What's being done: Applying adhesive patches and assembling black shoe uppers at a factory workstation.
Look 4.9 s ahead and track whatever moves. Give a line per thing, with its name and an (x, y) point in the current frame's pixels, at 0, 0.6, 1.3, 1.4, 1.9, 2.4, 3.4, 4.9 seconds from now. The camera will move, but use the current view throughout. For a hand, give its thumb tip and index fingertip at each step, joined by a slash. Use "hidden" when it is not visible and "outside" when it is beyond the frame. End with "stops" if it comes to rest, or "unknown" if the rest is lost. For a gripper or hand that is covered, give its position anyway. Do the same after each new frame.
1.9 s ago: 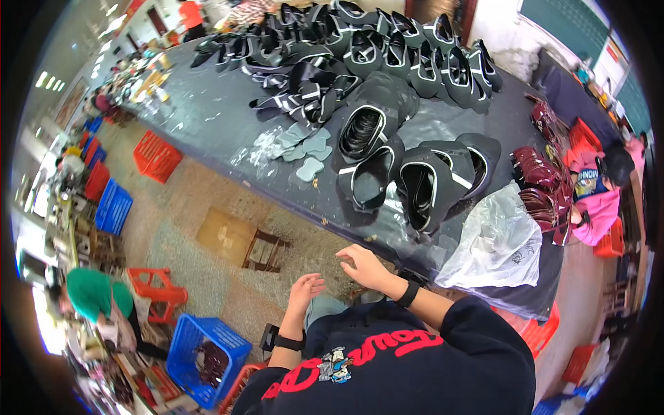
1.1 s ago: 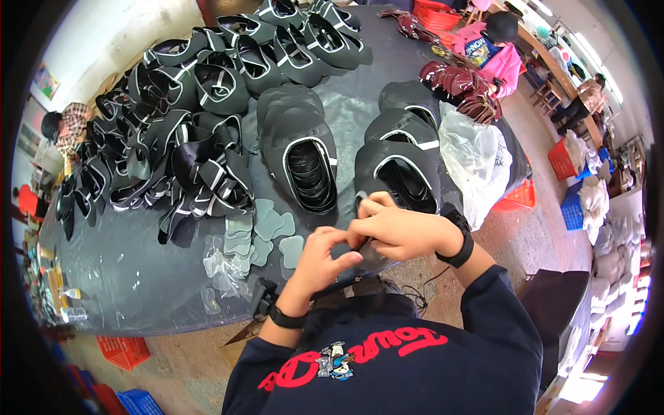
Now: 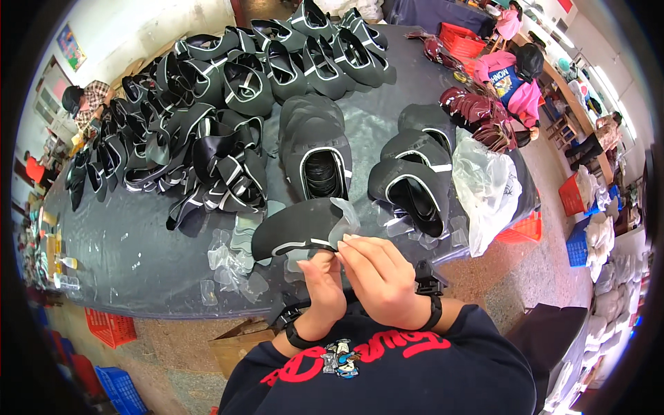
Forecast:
black shoe upper with grey heel patch: (301, 226) (306, 230) (301, 223) (300, 224) (299, 226) (326, 229) (327, 239) (346, 251)
clear backing film: hidden hidden hidden hidden (343, 212) (429, 210) hidden hidden
left hand: (293, 261)/(345, 239) (295, 262)/(346, 237) (297, 257)/(343, 230) (300, 257)/(345, 232) (330, 249)/(345, 254) (294, 228)/(310, 219) (349, 281)/(352, 260) (342, 284)/(349, 262)
right hand: (348, 260)/(349, 244) (347, 254)/(349, 243) (349, 244)/(350, 235) (348, 244)/(349, 236) (350, 242)/(352, 235) (449, 210)/(444, 209) (362, 241)/(361, 241) (367, 267)/(354, 260)

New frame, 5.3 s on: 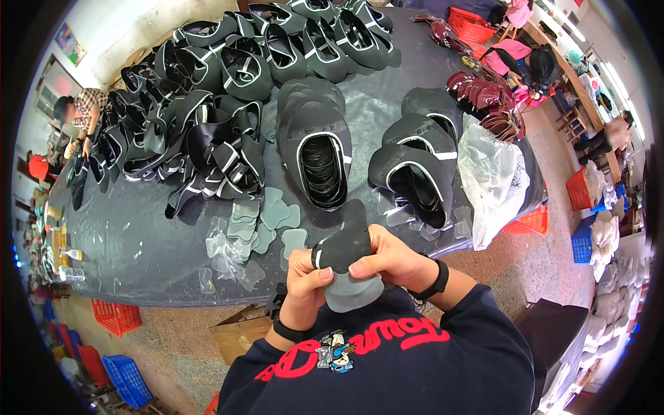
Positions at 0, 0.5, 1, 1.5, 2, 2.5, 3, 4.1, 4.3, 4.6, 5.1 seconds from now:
black shoe upper with grey heel patch: (345, 252) (352, 249) (349, 257) (349, 259) (355, 265) (332, 259) (317, 248) (298, 256) (284, 242) (295, 248) (309, 257)
left hand: (330, 273)/(344, 264) (344, 278)/(349, 271) (339, 265)/(350, 265) (340, 274)/(352, 269) (325, 255)/(305, 248) (334, 251)/(345, 248) (316, 239)/(323, 237) (339, 276)/(336, 253) (339, 281)/(334, 260) (336, 285)/(334, 257) (319, 262)/(334, 250)
right hand: (351, 276)/(333, 264) (353, 281)/(335, 260) (355, 268)/(339, 258) (362, 250)/(348, 251) (354, 241)/(346, 239) (384, 211)/(380, 203) (354, 252)/(350, 238) (349, 233)/(347, 233) (343, 237)/(341, 234) (345, 241)/(339, 237) (346, 258)/(331, 257)

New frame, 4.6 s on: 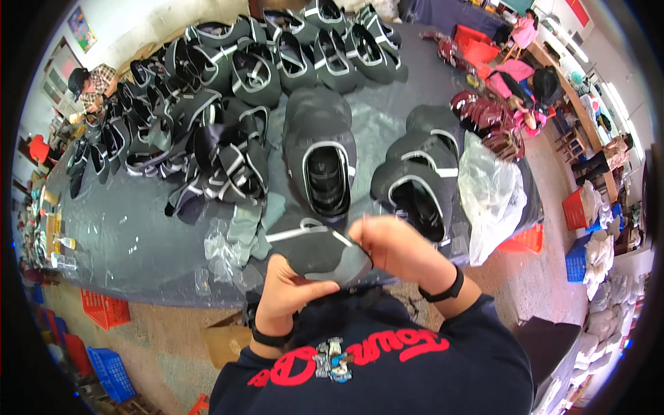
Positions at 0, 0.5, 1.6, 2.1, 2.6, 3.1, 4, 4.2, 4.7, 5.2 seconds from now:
black shoe upper with grey heel patch: (314, 249) (334, 259) (332, 247) (322, 251) (321, 181) (319, 170) stops
grey adhesive patch: (292, 249) (292, 249) (292, 249) (292, 249) (292, 249) (292, 249) (280, 250) (292, 245) (299, 236) (306, 234)
left hand: (339, 291)/(339, 264) (324, 268)/(339, 257) (343, 285)/(334, 247) (341, 306)/(344, 277) (318, 310)/(321, 294) outside (268, 255)/(275, 249) (278, 255)/(285, 250) (301, 260)/(299, 250) (303, 262)/(301, 252)
right hand: (351, 248)/(344, 244) (351, 265)/(336, 264) (352, 258)/(334, 249) (353, 312)/(343, 288) (337, 243)/(334, 239) (314, 241)/(310, 230) (291, 255)/(281, 244) (302, 262)/(292, 250) (309, 260)/(308, 251) (312, 258)/(313, 250)

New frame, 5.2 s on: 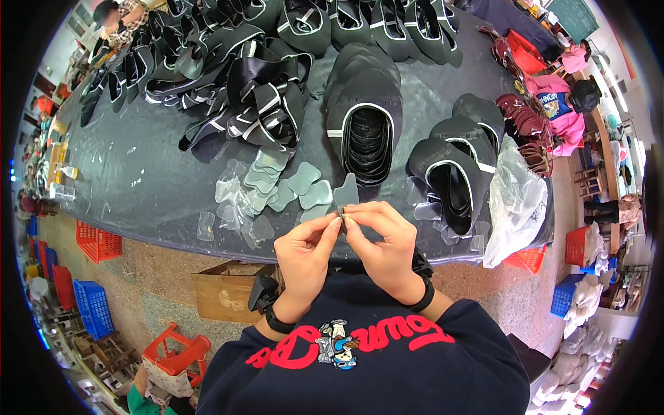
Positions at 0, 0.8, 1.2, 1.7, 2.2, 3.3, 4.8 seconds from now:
grey adhesive patch: (345, 195) (354, 195) (351, 195) (354, 196) (351, 197) (351, 206) (411, 222)
left hand: (336, 225)/(336, 214) (340, 227)/(341, 214) (339, 226)/(339, 213) (342, 226)/(341, 214) (340, 227)/(339, 215) (322, 214)/(325, 211) (403, 214)/(401, 223)
right hand: (350, 224)/(352, 216) (355, 223)/(360, 217) (355, 223)/(357, 218) (355, 224)/(359, 217) (351, 227)/(355, 221) (382, 197)/(378, 195) (404, 228)/(415, 212)

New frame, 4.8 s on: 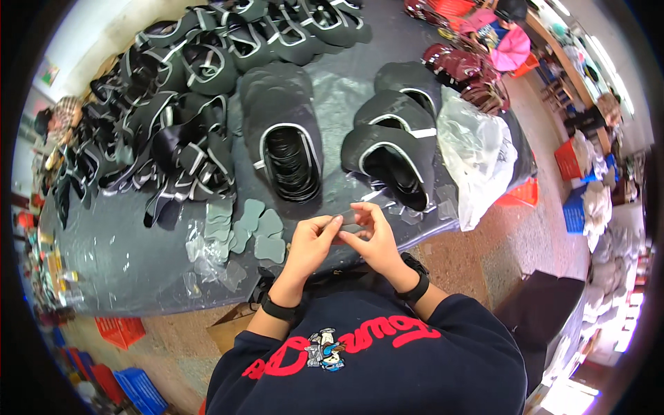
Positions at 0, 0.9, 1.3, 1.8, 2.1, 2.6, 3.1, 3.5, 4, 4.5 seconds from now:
black shoe upper with white trim: (388, 164) (387, 149) (358, 189) (349, 227) (351, 225) (319, 213) (323, 205) (324, 204) (318, 204) (317, 202)
grey adhesive patch: (352, 224) (436, 210) (418, 197) (427, 183) (409, 219) (358, 243) (356, 240) (356, 237) (352, 236) (346, 234)
left hand: (340, 220)/(345, 228) (389, 165)/(393, 165) (340, 202)/(349, 189) (313, 221)/(332, 207) (319, 234)/(337, 219) (305, 243)/(335, 220) (326, 243)/(338, 222) (328, 236)/(337, 215) (317, 239)/(329, 216) (322, 233)/(333, 215)
right hand: (346, 233)/(354, 213) (444, 213)/(439, 204) (413, 196)/(416, 171) (425, 166)/(418, 158) (400, 218)/(391, 193) (355, 239)/(358, 223) (356, 235)/(360, 221) (354, 233)/(358, 218) (349, 231)/(352, 216) (345, 227)/(349, 215)

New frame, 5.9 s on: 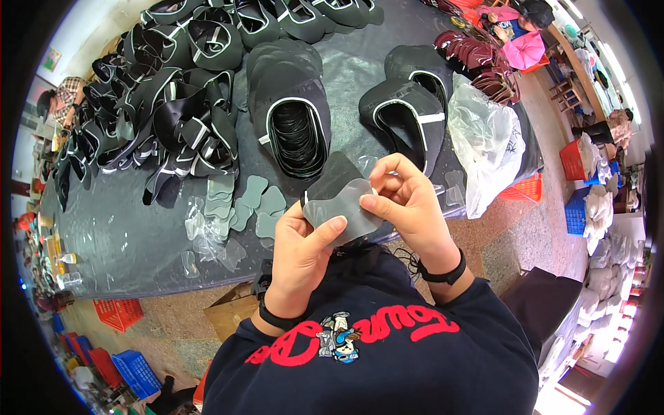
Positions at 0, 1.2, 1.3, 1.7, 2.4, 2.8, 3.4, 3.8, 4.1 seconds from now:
black shoe upper with white trim: (334, 185) (290, 215) (285, 211) (281, 213) (284, 210) (283, 204) (287, 204) (295, 194) (303, 186)
grey adhesive patch: (342, 213) (331, 201) (328, 200) (327, 201) (329, 200) (329, 198) (326, 192) (330, 196) (331, 203)
left hand: (337, 218)/(335, 190) (282, 254)/(327, 222) (284, 250)/(327, 221) (293, 247)/(329, 224) (290, 240)/(326, 224) (280, 234)/(326, 224) (288, 223)/(327, 216) (321, 219)/(335, 218) (330, 206)/(332, 200)
right hand: (362, 205)/(375, 176) (336, 236)/(340, 223) (335, 235)/(339, 223) (336, 234)/(339, 223) (336, 229)/(336, 223) (336, 225)/(334, 219) (334, 221)/(334, 213) (338, 218)/(344, 211) (362, 194)/(362, 194)

